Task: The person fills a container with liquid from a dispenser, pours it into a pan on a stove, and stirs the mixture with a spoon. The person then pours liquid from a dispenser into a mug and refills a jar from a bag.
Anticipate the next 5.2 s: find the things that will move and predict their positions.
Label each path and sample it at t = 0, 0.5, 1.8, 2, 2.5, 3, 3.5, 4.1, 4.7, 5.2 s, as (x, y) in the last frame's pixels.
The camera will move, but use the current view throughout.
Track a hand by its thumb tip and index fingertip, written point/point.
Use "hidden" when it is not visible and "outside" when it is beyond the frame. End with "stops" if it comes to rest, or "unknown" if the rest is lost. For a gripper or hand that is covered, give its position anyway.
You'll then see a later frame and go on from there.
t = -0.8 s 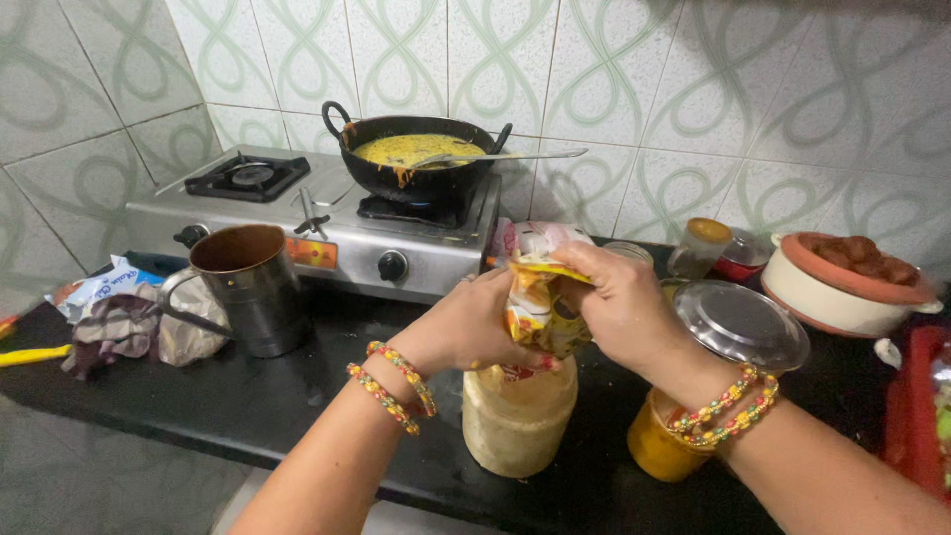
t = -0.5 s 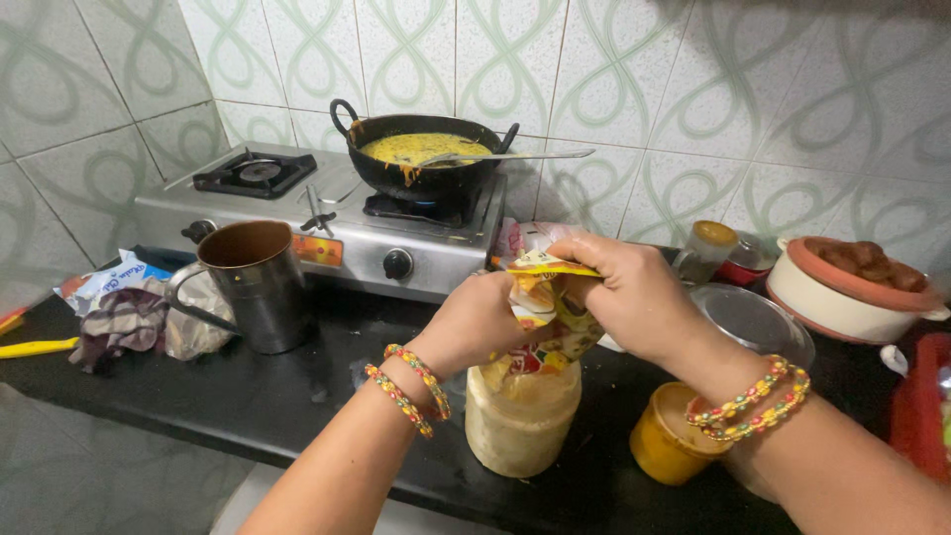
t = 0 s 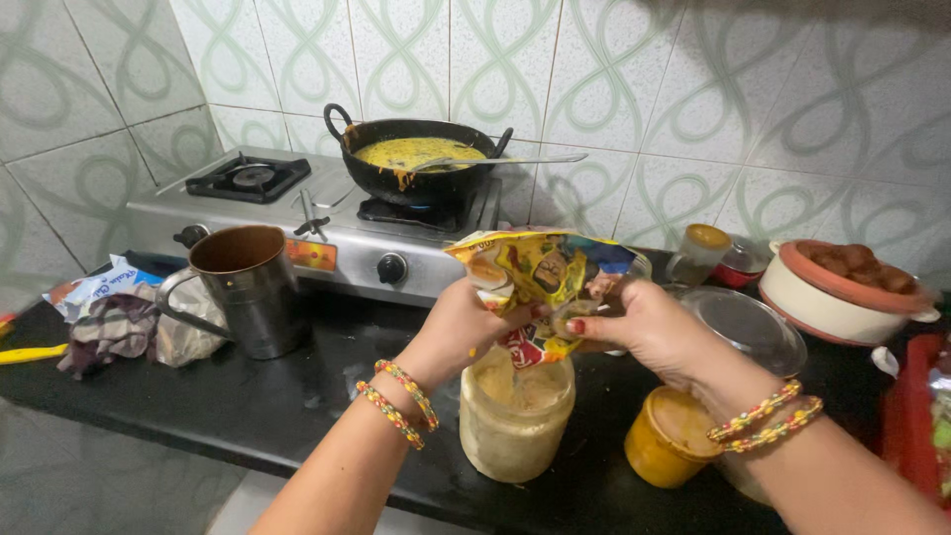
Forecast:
orange and yellow besan flour bag: (541, 291) (547, 280) (550, 264) (538, 274) (526, 280) (550, 288) (557, 287) (564, 283) (571, 284) (589, 290)
left hand: (540, 316)/(536, 292) (509, 313)/(503, 296) (473, 291)/(462, 297) (465, 300)/(450, 308) (474, 310)/(465, 315) (450, 322)/(448, 299) (447, 316)/(451, 307) (415, 278)/(424, 277) (448, 274)/(453, 272) (458, 244)/(459, 252)
right hand: (574, 325)/(563, 308) (584, 305)/(575, 291) (626, 263)/(614, 245) (641, 265)/(636, 230) (601, 295)/(601, 231) (651, 277)/(628, 258) (650, 272)/(632, 258) (672, 261)/(657, 250) (665, 280)/(654, 261) (666, 290)/(654, 273)

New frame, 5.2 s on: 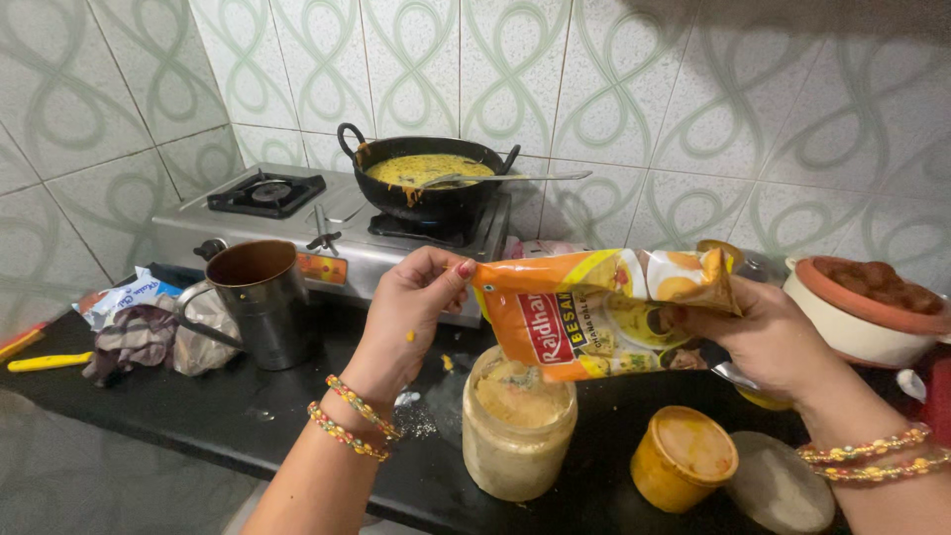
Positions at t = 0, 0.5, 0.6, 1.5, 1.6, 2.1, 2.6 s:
orange and yellow besan flour bag: (602, 314) (606, 324) (608, 321) (587, 317) (592, 317) (588, 321) (562, 302)
left hand: (471, 266)/(472, 274) (496, 331)/(498, 333) (494, 333)/(494, 336) (485, 325)/(482, 320) (485, 325)/(476, 324) (490, 335)/(488, 328) (497, 338)/(498, 342)
right hand: (682, 315)/(670, 297) (686, 319)/(675, 300) (687, 319)/(676, 301) (666, 316)/(658, 292) (667, 316)/(656, 291) (669, 317)/(655, 291) (642, 269)/(620, 240)

